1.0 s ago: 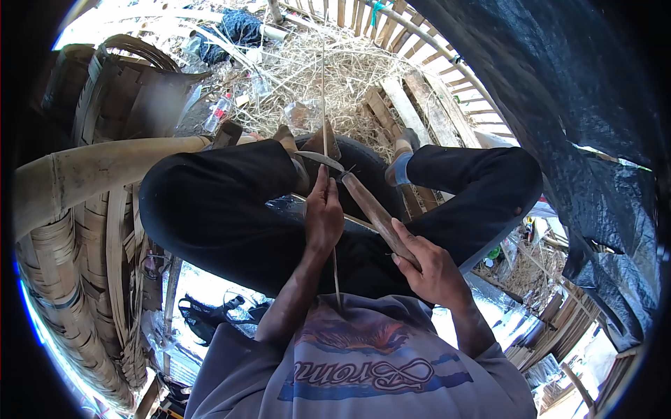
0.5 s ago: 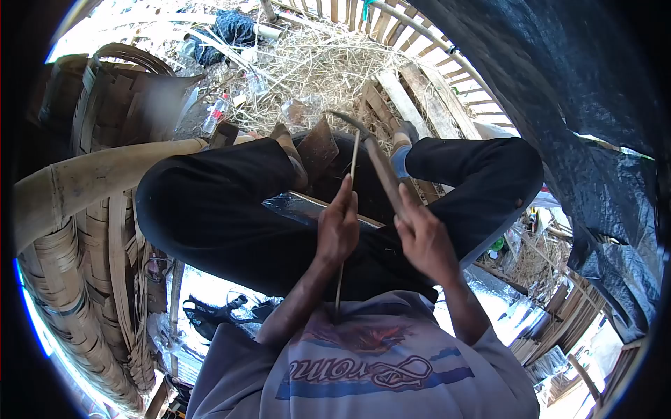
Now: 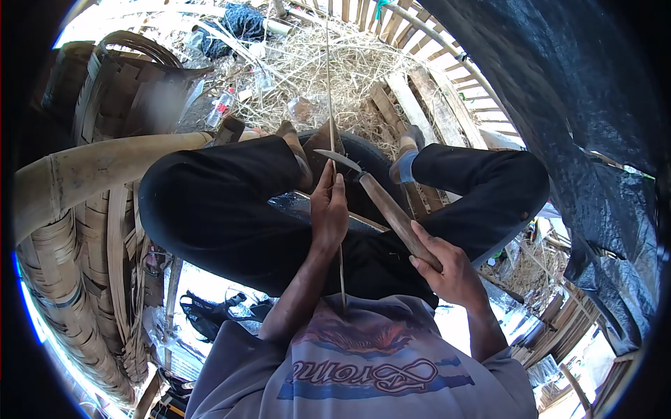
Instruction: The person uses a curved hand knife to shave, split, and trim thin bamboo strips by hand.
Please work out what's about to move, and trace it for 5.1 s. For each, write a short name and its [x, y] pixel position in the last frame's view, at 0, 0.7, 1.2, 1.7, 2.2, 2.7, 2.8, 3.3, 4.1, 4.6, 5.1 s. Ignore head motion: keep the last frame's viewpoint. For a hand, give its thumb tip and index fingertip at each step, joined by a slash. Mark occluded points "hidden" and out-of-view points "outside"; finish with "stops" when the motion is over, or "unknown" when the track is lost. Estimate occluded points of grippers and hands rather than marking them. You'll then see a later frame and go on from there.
curved knife with wooden handle: [379, 195] [371, 187] [398, 143] [385, 195] [384, 191] [376, 182] [370, 166] [365, 166] [283, 178] outside outside
thin bamboo strip: [333, 162] [338, 163] [351, 174] [343, 173] [345, 169] [339, 167] [342, 170] [333, 175] [335, 164] [400, 66] [394, 31]
left hand: [341, 177]/[332, 160] [344, 182]/[335, 164] [354, 186]/[344, 166] [349, 183]/[340, 165] [351, 189]/[340, 171] [347, 184]/[337, 167] [351, 187]/[341, 171] [342, 181]/[335, 166] [321, 166]/[334, 161] [270, 262]/[270, 232] [197, 106]/[210, 111]
right hand: [417, 260]/[419, 220] [405, 253]/[408, 214] [417, 195]/[424, 168] [420, 259]/[424, 221] [420, 254]/[420, 216] [411, 237]/[414, 200] [396, 223]/[399, 188] [392, 215]/[394, 180] [347, 262]/[335, 249] [415, 84]/[410, 66] [405, 32]/[409, 20]

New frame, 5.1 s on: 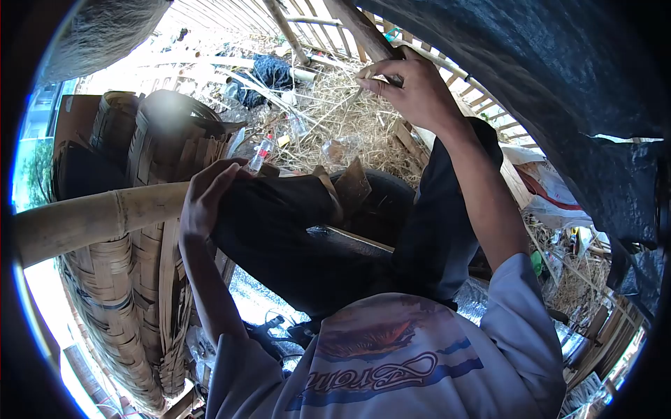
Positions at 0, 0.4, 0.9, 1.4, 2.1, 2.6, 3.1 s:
curved knife with wooden handle: [354, 21] [356, 19] [374, 34] [378, 38] [378, 43] [396, 60] [371, 60]
thin bamboo strip: [359, 86] [362, 67] [371, 76] [377, 79] [368, 79] [367, 75] [349, 75]
left hand: [227, 165]/[238, 167] [249, 206]/[258, 195] [269, 213]/[273, 203] [269, 205]/[274, 196] [386, 323]/[392, 301] [460, 270]/[465, 256] [467, 268]/[472, 255]
right hand: [366, 85]/[371, 72] [360, 74]/[365, 66] [369, 81]/[376, 73] [373, 87]/[379, 79] [367, 77]/[377, 68] [372, 67]/[378, 63] [350, 72]/[357, 68]

